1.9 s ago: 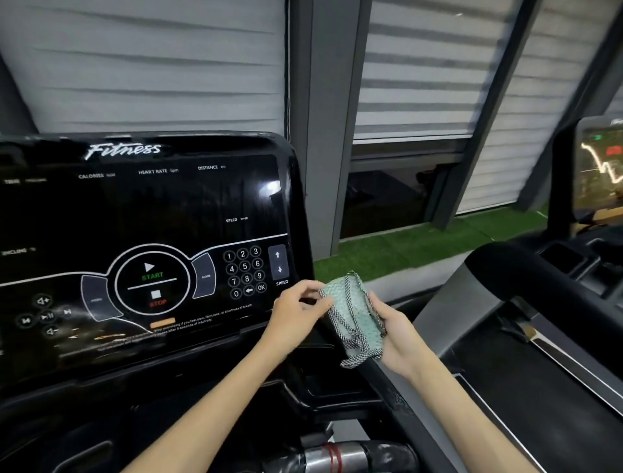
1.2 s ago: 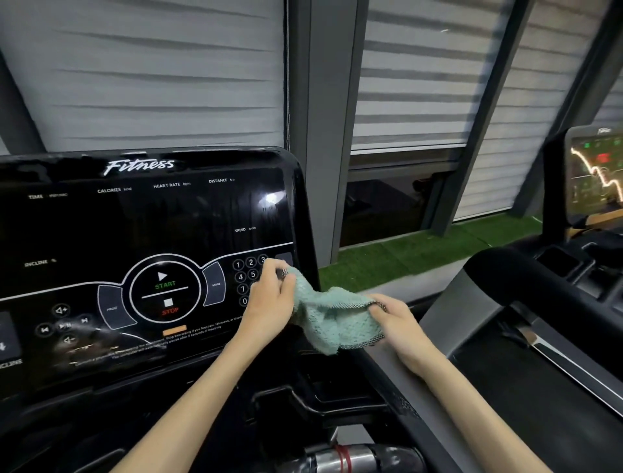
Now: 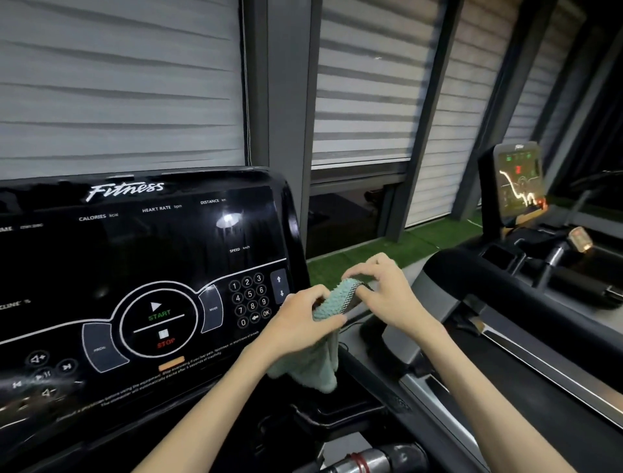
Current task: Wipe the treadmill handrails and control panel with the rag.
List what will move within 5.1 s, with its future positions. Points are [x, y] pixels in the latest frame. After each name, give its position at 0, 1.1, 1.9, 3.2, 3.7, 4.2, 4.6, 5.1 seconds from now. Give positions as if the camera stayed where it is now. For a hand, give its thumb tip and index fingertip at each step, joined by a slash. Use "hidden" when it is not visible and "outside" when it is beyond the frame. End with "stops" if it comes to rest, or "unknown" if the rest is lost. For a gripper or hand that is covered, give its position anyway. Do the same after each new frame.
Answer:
green cleaning rag: [316, 349] [390, 286] [355, 295] [344, 311] [321, 339] [370, 384] [384, 397] [331, 406]
left hand: [347, 316]/[335, 312] [369, 270]/[365, 289] [344, 288]/[336, 277] [337, 290]/[331, 286] [331, 297]/[325, 285] [332, 294]/[322, 284] [331, 298]/[321, 289] [335, 305]/[323, 297]
right hand: [355, 286]/[341, 278] [418, 238]/[398, 245] [368, 274]/[371, 278] [340, 306]/[349, 304] [327, 348]/[318, 336] [381, 396]/[367, 386] [396, 410]/[381, 398] [336, 407]/[324, 406]

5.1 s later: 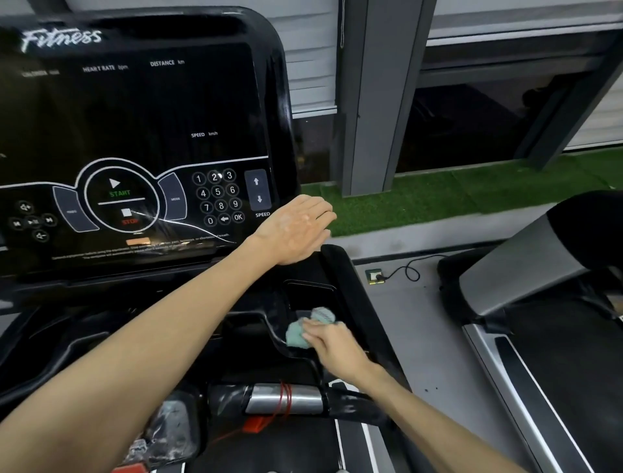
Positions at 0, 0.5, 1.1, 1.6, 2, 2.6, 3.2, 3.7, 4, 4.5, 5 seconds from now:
green cleaning rag: [306, 329] [281, 299] [284, 308] [304, 333] [321, 313] [222, 340] [211, 347] [248, 367] [279, 399] [324, 390] [367, 377]
left hand: [328, 228]/[326, 215] [320, 232]/[320, 220] [319, 232]/[319, 223] [327, 245]/[330, 233] [301, 281]/[313, 268] [197, 283]/[209, 307] [178, 346]/[181, 306] [220, 360]/[229, 345] [229, 381]/[252, 410] [246, 379]/[257, 352] [195, 399]/[193, 364]
right hand: [308, 332]/[302, 325] [289, 301]/[287, 294] [294, 312]/[287, 309] [314, 343]/[301, 337] [334, 294]/[321, 288] [229, 343]/[233, 319] [235, 339]/[219, 308] [294, 358]/[259, 383] [325, 381]/[305, 403] [336, 397]/[334, 376] [379, 377]/[374, 362]

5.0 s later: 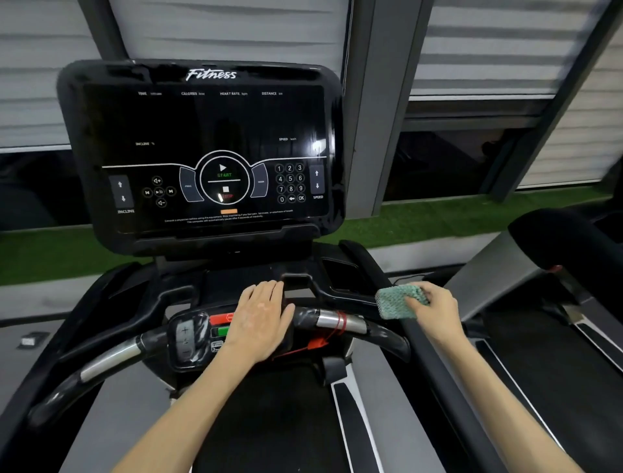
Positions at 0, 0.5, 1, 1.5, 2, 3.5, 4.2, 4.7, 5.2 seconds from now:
green cleaning rag: [399, 301] [391, 341] [393, 341] [365, 328] [389, 337] [310, 313] [296, 305] [297, 303] [301, 325]
right hand: [408, 300]/[404, 290] [391, 368]/[389, 344] [400, 351]/[393, 324] [374, 337]/[365, 311] [395, 347]/[384, 324] [318, 309]/[305, 297] [298, 319]/[288, 304] stops

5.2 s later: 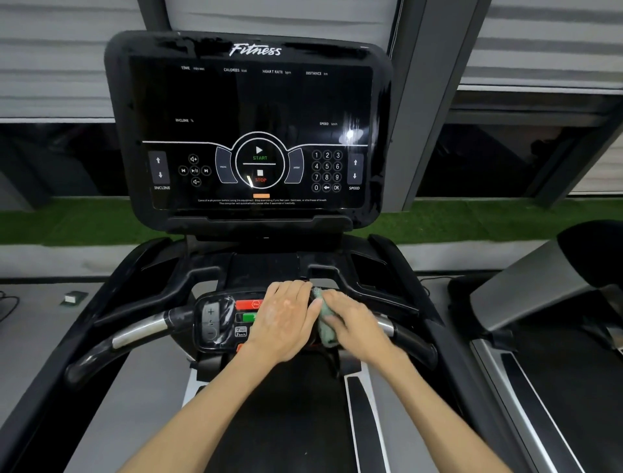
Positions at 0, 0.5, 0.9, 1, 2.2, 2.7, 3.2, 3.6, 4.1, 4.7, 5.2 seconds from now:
green cleaning rag: [325, 320] [330, 311] [323, 315] [325, 307] [328, 312] [297, 312] [321, 290] [330, 300] [283, 303] [279, 304] [281, 309]
left hand: [316, 297]/[307, 292] [316, 296]/[306, 292] [318, 296]/[306, 292] [318, 298]/[305, 292] [313, 297]/[308, 291] [235, 302]/[235, 284] [221, 301]/[226, 277] [228, 297]/[231, 275] [261, 274]/[272, 270] [265, 296]/[268, 292] [271, 307]/[279, 288]
right hand: [325, 316]/[316, 298] [330, 333]/[326, 304] [325, 296]/[311, 299] [327, 291]/[329, 310] [336, 322]/[321, 310] [299, 300]/[293, 277] [330, 277]/[318, 270] [332, 276]/[319, 280] [290, 266]/[269, 278] [273, 302]/[268, 292] [274, 324]/[274, 283]

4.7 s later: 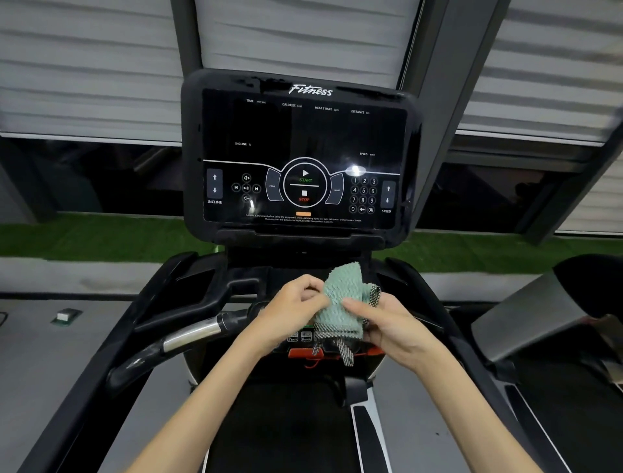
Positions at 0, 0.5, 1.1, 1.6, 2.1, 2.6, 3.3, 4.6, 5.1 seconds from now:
green cleaning rag: [344, 306] [347, 310] [352, 324] [345, 324] [345, 311] [345, 329] [381, 323] [356, 317] [357, 318]
left hand: [331, 299]/[331, 296] [343, 306]/[343, 292] [340, 321]/[356, 301] [336, 307]/[330, 301] [335, 305]/[344, 286] [332, 309]/[342, 316] [294, 326]/[279, 282] [284, 364]/[263, 297] [285, 362]/[262, 298]
right hand: [342, 303]/[332, 295] [340, 324]/[338, 287] [346, 340]/[339, 286] [347, 329]/[336, 309] [351, 303]/[339, 282] [351, 308]/[349, 321] [378, 323]/[380, 314] [369, 333]/[352, 306] [365, 329]/[352, 306]

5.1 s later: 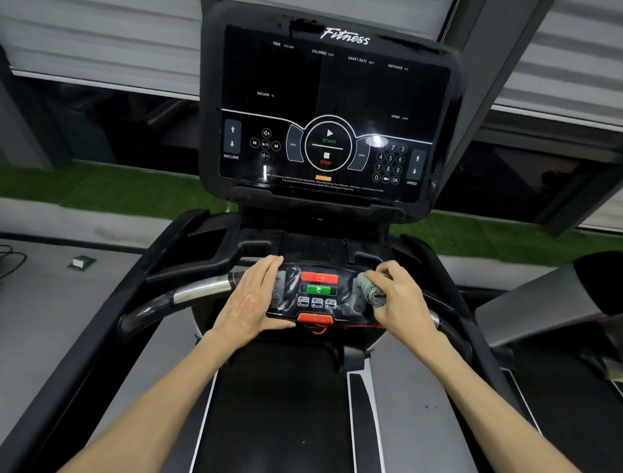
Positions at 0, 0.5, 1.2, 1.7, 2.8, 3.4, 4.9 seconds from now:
green cleaning rag: [370, 290] [370, 287] [367, 291] [366, 290] [356, 327] [350, 306] [339, 324]
right hand: [378, 302]/[366, 277] [376, 300]/[368, 277] [382, 308]/[368, 283] [382, 304]/[366, 283] [371, 347]/[354, 320] [369, 324]/[352, 299] [354, 339]/[342, 317]

